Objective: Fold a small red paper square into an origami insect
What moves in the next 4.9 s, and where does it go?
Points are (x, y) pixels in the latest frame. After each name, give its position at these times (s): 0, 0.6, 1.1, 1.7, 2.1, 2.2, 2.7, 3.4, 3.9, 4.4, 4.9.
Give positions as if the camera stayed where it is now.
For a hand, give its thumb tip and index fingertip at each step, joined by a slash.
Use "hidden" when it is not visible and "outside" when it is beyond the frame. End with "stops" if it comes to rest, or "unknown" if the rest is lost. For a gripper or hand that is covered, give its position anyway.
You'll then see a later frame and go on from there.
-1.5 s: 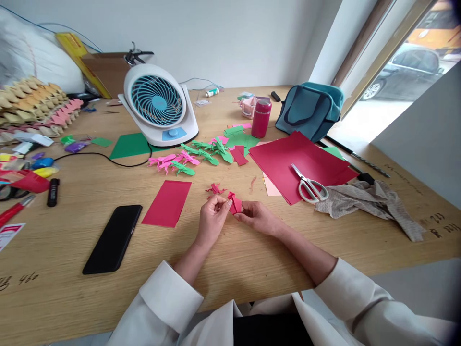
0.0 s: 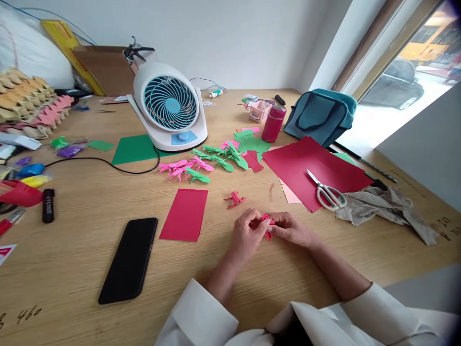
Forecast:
partly folded red origami paper: (267, 226) (267, 224) (262, 222) (266, 218) (267, 219) (267, 217) (266, 210) (268, 208) (269, 210) (270, 213) (269, 216)
left hand: (268, 221)/(260, 229) (267, 218)/(259, 227) (258, 213)/(252, 221) (266, 217)/(256, 225) (269, 220)/(260, 225) (268, 220)/(261, 225) (268, 212)/(259, 222) (264, 207)/(262, 216) (267, 208)/(262, 218) (267, 210)/(263, 222) (266, 208)/(262, 216)
right hand: (266, 229)/(268, 236) (263, 233)/(263, 239) (266, 236)/(266, 245) (272, 228)/(268, 234) (271, 219)/(271, 229) (270, 219)/(271, 229) (267, 216)/(269, 225) (267, 217)/(270, 225) (268, 220)/(272, 231) (268, 224)/(275, 232) (268, 228)/(276, 234)

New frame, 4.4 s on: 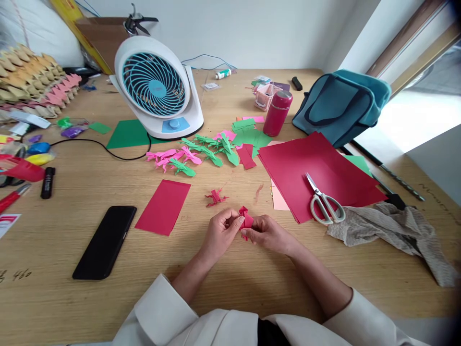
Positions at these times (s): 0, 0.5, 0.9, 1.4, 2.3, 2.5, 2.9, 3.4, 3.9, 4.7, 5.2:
left hand: (242, 217)/(237, 228) (241, 214)/(236, 222) (242, 213)/(233, 226) (240, 210)/(232, 225) (250, 226)/(238, 235) (248, 228)/(238, 236) (242, 220)/(240, 224) (243, 222)/(235, 230) (245, 222)/(235, 232) (246, 222)/(234, 231) (242, 218)/(236, 226)
right hand: (240, 232)/(249, 240) (239, 236)/(249, 243) (239, 236)/(250, 243) (244, 225)/(252, 243) (248, 223)/(249, 220) (247, 226)/(252, 226) (249, 221)/(254, 221) (247, 227)/(247, 216) (251, 221)/(247, 217) (249, 227)/(252, 222) (257, 214)/(256, 211)

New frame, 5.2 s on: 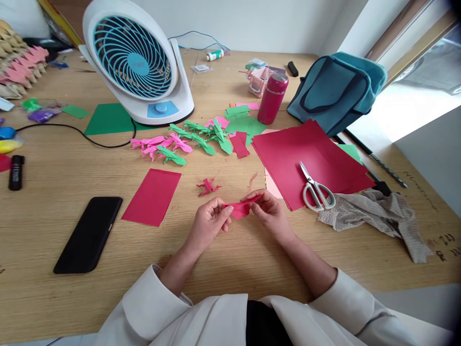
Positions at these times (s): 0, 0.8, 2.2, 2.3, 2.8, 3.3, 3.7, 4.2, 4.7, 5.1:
partly folded red origami paper: (241, 209) (239, 222) (239, 223) (238, 223) (237, 221) (238, 217) (235, 215) (234, 210) (237, 210) (239, 207)
left hand: (234, 207)/(228, 215) (241, 215)/(250, 209) (241, 217)/(244, 210) (241, 217)/(244, 210) (235, 215)/(238, 216) (239, 214)/(237, 214) (236, 213)/(233, 218) (235, 208)/(233, 210) stops
right hand: (249, 202)/(248, 199) (244, 215)/(242, 216) (243, 215)/(240, 217) (243, 215)/(239, 216) (240, 215)/(238, 215) (242, 215)/(237, 217) (240, 219)/(234, 219) (242, 219)/(228, 219) (243, 207)/(243, 209) (236, 214)/(241, 219)

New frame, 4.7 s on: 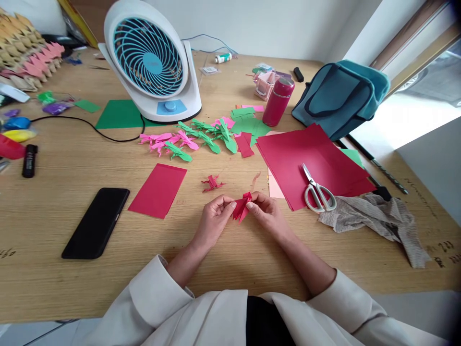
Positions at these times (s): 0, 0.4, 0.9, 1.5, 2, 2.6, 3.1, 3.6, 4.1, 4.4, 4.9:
partly folded red origami paper: (241, 206) (243, 203) (245, 205) (241, 207) (237, 209) (242, 209) (234, 206) (234, 201) (235, 197) (235, 197) (239, 203)
left hand: (238, 203)/(237, 208) (240, 204)/(237, 209) (239, 204)/(234, 212) (238, 204)/(234, 211) (237, 202)/(232, 210) (240, 205)/(235, 214) (233, 197)/(226, 206) (235, 200)/(229, 207) (241, 205)/(235, 211) (239, 204)/(232, 213) (243, 211)/(236, 218)
right hand: (247, 202)/(246, 205) (240, 209)/(244, 215) (240, 212)/(243, 220) (237, 218)/(244, 226) (235, 221)/(244, 228) (235, 218)/(241, 223) (235, 220)/(246, 227) (235, 218)/(246, 225) (236, 216)/(244, 223) (236, 216)/(242, 221) (248, 206)/(250, 199)

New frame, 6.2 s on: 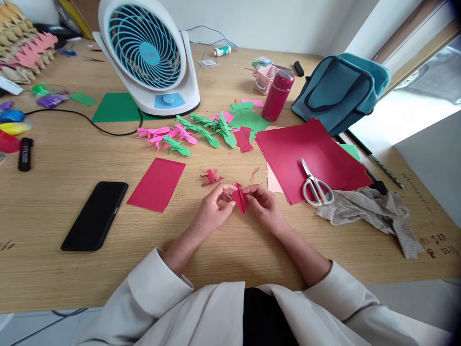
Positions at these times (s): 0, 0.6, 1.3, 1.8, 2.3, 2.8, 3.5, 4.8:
partly folded red origami paper: (240, 198) (238, 199) (237, 199) (237, 200) (238, 203) (233, 207) (232, 209) (236, 205)
left hand: (235, 203)/(236, 192) (230, 203)/(237, 193) (231, 202)/(237, 194) (233, 201)/(236, 196) (240, 203)/(239, 199) (235, 208)/(238, 209) (235, 213)/(237, 213) (230, 222)/(242, 213)
right hand: (247, 195)/(244, 194) (245, 197)/(241, 195) (242, 202)/(239, 196) (243, 201)/(241, 198) (245, 198)/(245, 202) (242, 214)/(239, 212) (239, 212)/(240, 213) (243, 206)/(237, 207)

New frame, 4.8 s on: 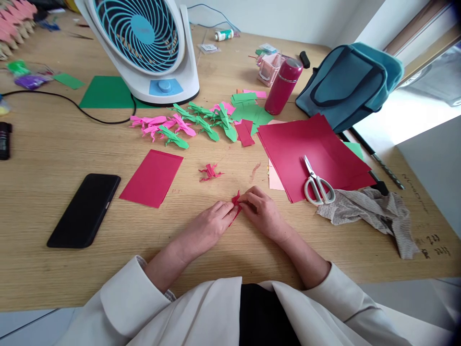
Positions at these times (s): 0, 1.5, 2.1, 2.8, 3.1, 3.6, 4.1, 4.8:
left hand: (229, 219)/(241, 211) (231, 222)/(242, 207) (233, 222)/(242, 208) (231, 221)/(242, 208) (231, 218)/(238, 204) (232, 207)/(233, 209) (232, 202)/(231, 206) (223, 218)/(236, 207)
right hand: (243, 204)/(237, 205) (250, 216)/(241, 210) (251, 215)/(239, 209) (251, 214)/(239, 206) (250, 216)/(236, 205) stops

